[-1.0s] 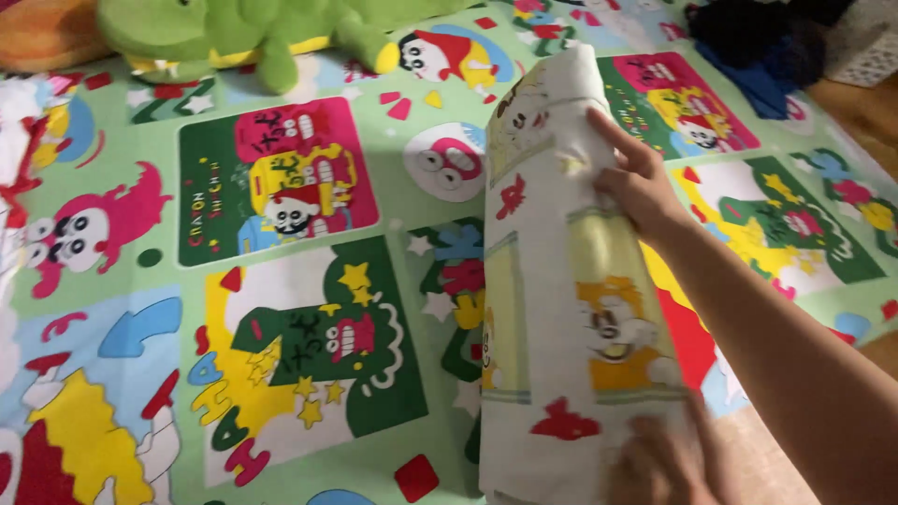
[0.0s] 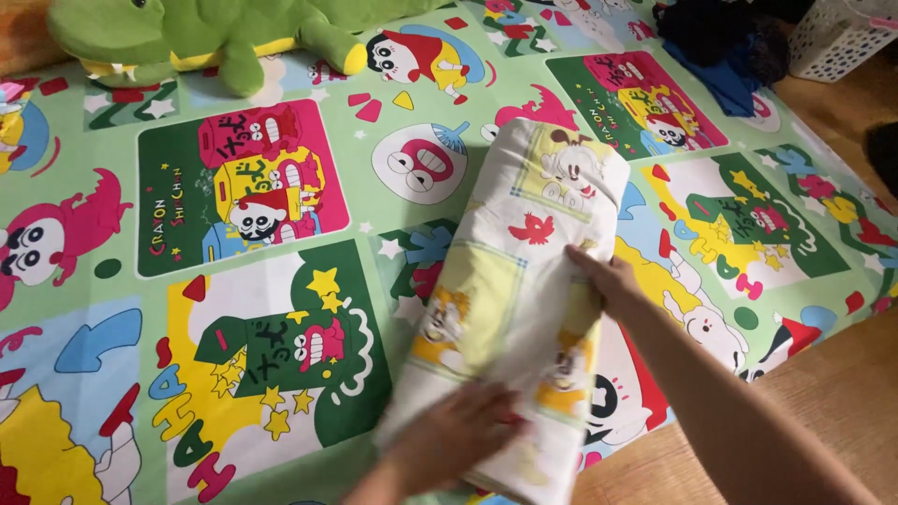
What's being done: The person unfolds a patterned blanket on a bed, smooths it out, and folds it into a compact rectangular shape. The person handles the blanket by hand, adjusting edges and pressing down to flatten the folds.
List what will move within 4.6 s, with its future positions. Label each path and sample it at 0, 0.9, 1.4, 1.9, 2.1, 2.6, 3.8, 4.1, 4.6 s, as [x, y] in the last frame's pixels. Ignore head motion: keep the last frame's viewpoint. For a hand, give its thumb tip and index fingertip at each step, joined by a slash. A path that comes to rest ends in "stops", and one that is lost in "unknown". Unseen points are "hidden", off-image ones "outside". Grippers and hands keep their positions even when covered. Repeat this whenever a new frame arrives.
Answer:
folded white cartoon-print blanket: [512, 306] [434, 297] stops
left hand: [482, 445]/[521, 425] [422, 313]/[423, 276] [365, 303]/[346, 267] [296, 309]/[269, 278] [389, 317]/[377, 279] [372, 318]/[347, 278] [360, 334]/[347, 299] stops
right hand: [568, 251]/[581, 261] [420, 366]/[426, 369] [448, 279]/[435, 236] [525, 235]/[532, 194] [394, 313]/[376, 275] [514, 226]/[529, 188] [488, 331]/[467, 314] [489, 328]/[474, 312] [466, 370]/[459, 362]

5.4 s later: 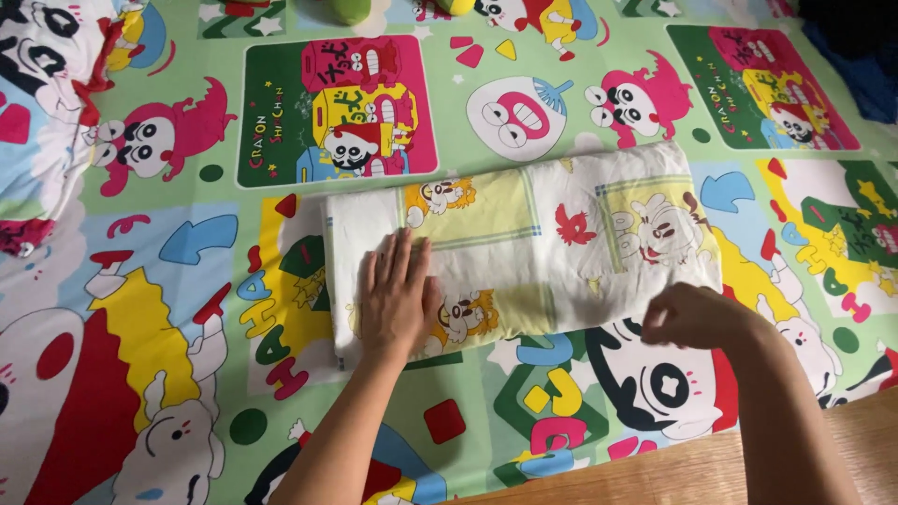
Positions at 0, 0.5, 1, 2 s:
folded white cartoon-print blanket: [522, 252] [522, 252] [513, 250] [462, 172]
left hand: [433, 278]/[427, 238] [444, 279]/[430, 235] [415, 241]/[379, 195] [313, 163]/[307, 177]
right hand: [642, 331]/[646, 331] [470, 300]/[460, 259] [622, 244]/[670, 215] [547, 235]/[546, 185]

